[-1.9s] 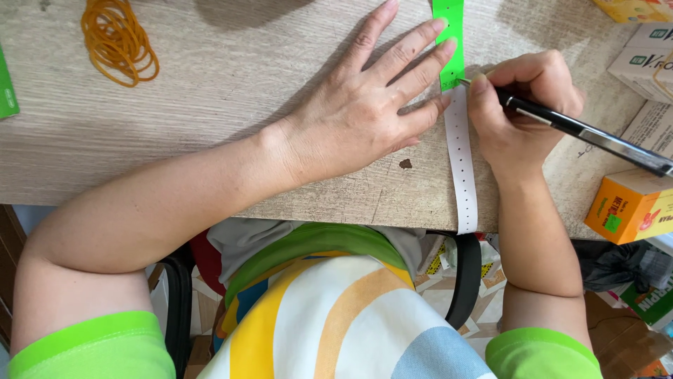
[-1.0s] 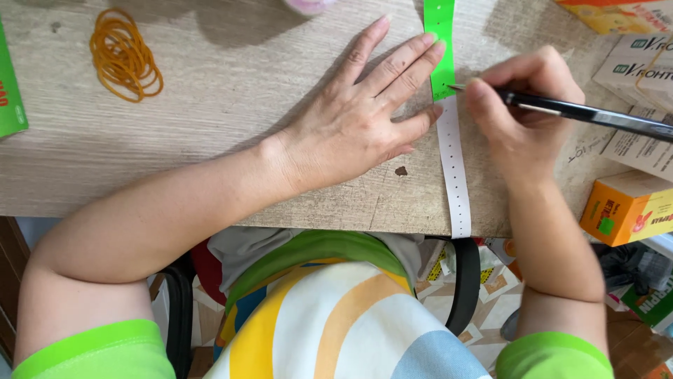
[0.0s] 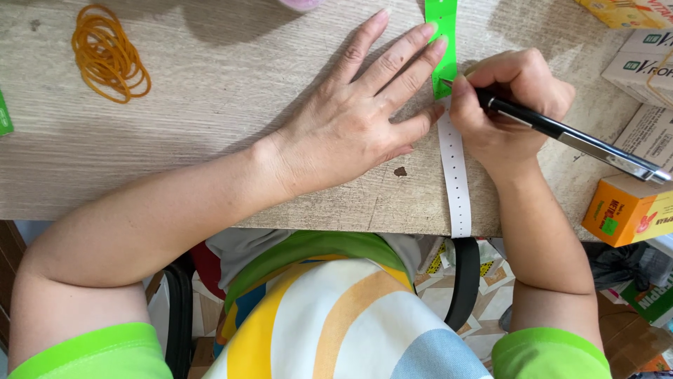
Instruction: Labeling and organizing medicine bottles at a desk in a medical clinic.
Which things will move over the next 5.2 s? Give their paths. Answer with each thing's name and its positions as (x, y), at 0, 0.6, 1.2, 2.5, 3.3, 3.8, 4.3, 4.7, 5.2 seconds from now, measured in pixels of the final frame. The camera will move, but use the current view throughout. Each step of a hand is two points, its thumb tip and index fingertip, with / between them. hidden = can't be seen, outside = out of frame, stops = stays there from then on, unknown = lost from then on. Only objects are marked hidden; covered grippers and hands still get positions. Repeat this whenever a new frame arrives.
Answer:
black ballpoint pen: (555, 130) (561, 124) (565, 117) (581, 100) (552, 131) (547, 135) (550, 137) (553, 133) (560, 128)
left hand: (392, 141)/(408, 113) (390, 141)/(412, 110) (389, 140)/(415, 110) (396, 138)/(420, 109) (394, 166)/(424, 102) (394, 169)/(415, 107) (392, 165)/(411, 113) stops
right hand: (460, 80)/(479, 90) (467, 76)/(486, 88) (473, 68)/(492, 84) (503, 60)/(525, 69) (450, 80)/(477, 89) (452, 83)/(475, 92) (458, 83)/(480, 95) (462, 83)/(479, 94) (466, 78)/(486, 89)

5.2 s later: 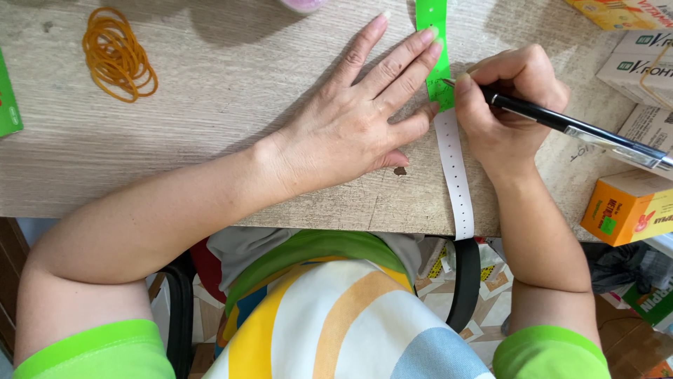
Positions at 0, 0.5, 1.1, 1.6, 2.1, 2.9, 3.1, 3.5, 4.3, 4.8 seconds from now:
black ballpoint pen: (557, 122) (560, 118) (562, 118) (564, 105) (564, 121) (543, 128) (545, 125) (544, 128) (557, 124) (560, 123)
right hand: (465, 76)/(485, 85) (463, 74)/(484, 87) (471, 77)/(487, 84) (479, 70)/(497, 82) (465, 79)/(492, 82) (444, 80)/(469, 87) (450, 76)/(475, 86) (455, 79)/(475, 90) (466, 76)/(482, 89) (471, 70)/(488, 86)

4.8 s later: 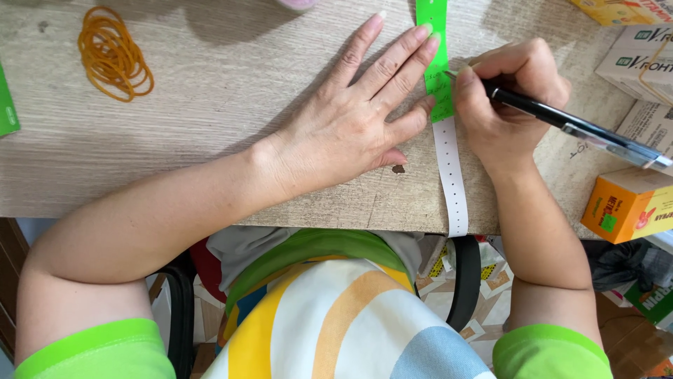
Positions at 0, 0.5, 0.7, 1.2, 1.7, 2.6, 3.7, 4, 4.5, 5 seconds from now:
black ballpoint pen: (558, 119) (560, 117) (563, 117) (567, 98) (582, 80) (573, 102) (536, 126) (535, 129) (542, 125) (546, 121)
left hand: (391, 160)/(413, 103) (395, 159)/(414, 101) (392, 155)/(410, 103) (397, 156)/(415, 102) (395, 162)/(431, 93) (395, 169)/(432, 111) (386, 164)/(409, 105) stops
right hand: (468, 67)/(485, 83) (467, 66)/(485, 82) (470, 68)/(488, 83) (487, 64)/(502, 76) (504, 49)/(522, 60) (486, 62)/(506, 72) (441, 79)/(465, 87) (442, 80)/(465, 89) (449, 78)/(470, 89) (456, 75)/(473, 86)

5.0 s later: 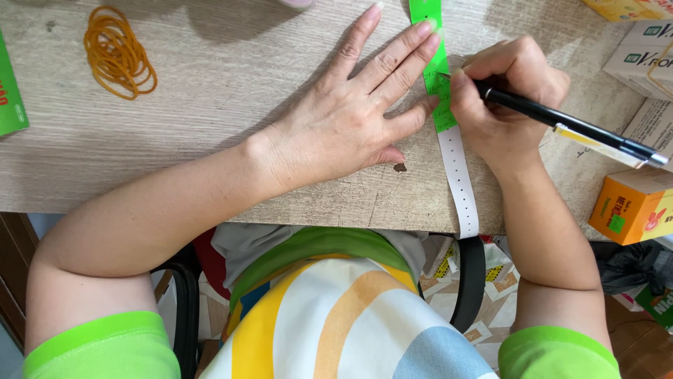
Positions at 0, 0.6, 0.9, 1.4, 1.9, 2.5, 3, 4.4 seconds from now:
black ballpoint pen: (552, 118) (551, 118) (555, 118) (555, 117) (546, 127) (539, 126) (545, 123) (570, 61)
left hand: (391, 160)/(409, 103) (390, 159)/(407, 105) (390, 160)/(411, 102) (391, 162)/(409, 103) (390, 165)/(415, 100) (389, 163)/(415, 102) (389, 164)/(416, 103) (393, 173)/(443, 97)
right hand: (460, 72)/(478, 83) (462, 67)/(481, 81) (464, 69)/(481, 81) (467, 67)/(485, 81) (455, 79)/(477, 88) (445, 78)/(467, 87) (453, 75)/(474, 86) (526, 43)/(537, 52)

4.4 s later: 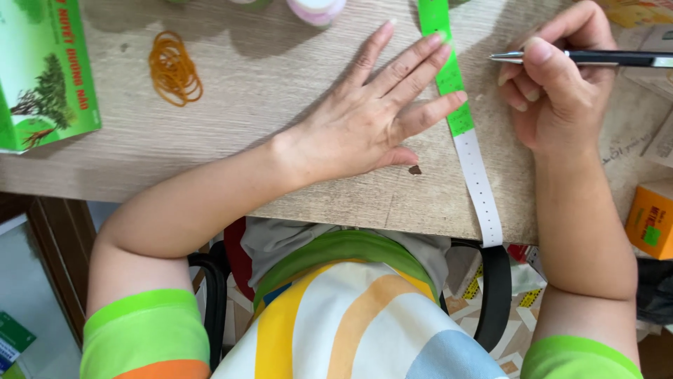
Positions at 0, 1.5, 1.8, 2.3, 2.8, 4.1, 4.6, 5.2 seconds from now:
black ballpoint pen: (584, 58) (540, 122) (539, 122) (544, 123) (547, 122) (561, 117) (564, 116) (587, 73)
left hand: (414, 170)/(458, 96) (406, 162)/(423, 98) (406, 161)/(420, 102) (408, 160)/(421, 103) (409, 162)/(428, 100) (408, 161)/(419, 106) (408, 162)/(418, 108) (408, 158)/(428, 102)
right hand: (538, 44)/(551, 52) (451, 83)/(474, 83) (451, 84)/(473, 87) (456, 85)/(477, 91) (461, 82)/(481, 89) (476, 77)/(491, 86) (481, 75)/(497, 86) (521, 54)/(539, 63)

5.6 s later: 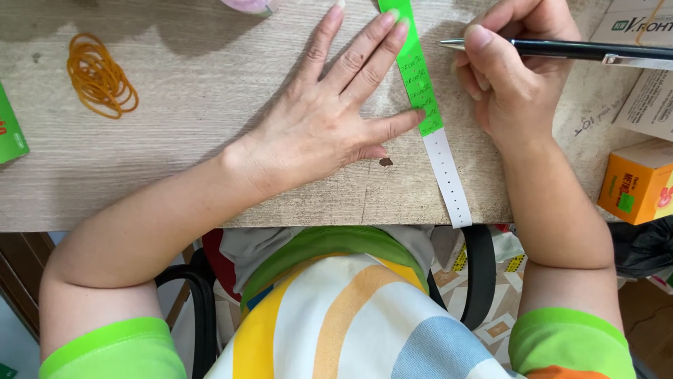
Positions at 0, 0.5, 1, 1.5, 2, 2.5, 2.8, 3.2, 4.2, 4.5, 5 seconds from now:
black ballpoint pen: (559, 49) (555, 50) (538, 74) (501, 104) (505, 103) (510, 101) (505, 107) (513, 102) (513, 100) (517, 96) (519, 95)
green and white label strip: (427, 112) (425, 112) (419, 113) stops
left hand: (377, 155)/(409, 115) (376, 156)/(401, 84) (373, 159)/(392, 93) (372, 164)/(386, 86) (372, 164)/(381, 91) (373, 161)/(379, 93) stops
right hand: (478, 31)/(492, 33) (476, 31)/(491, 36) (449, 55)/(469, 57) (406, 70)/(433, 76) (411, 70)/(433, 76) (418, 67)/(438, 74) (417, 66)/(438, 77) (424, 63)/(444, 72) (428, 58)/(446, 70) (430, 58)/(447, 69) (434, 56)/(452, 69)

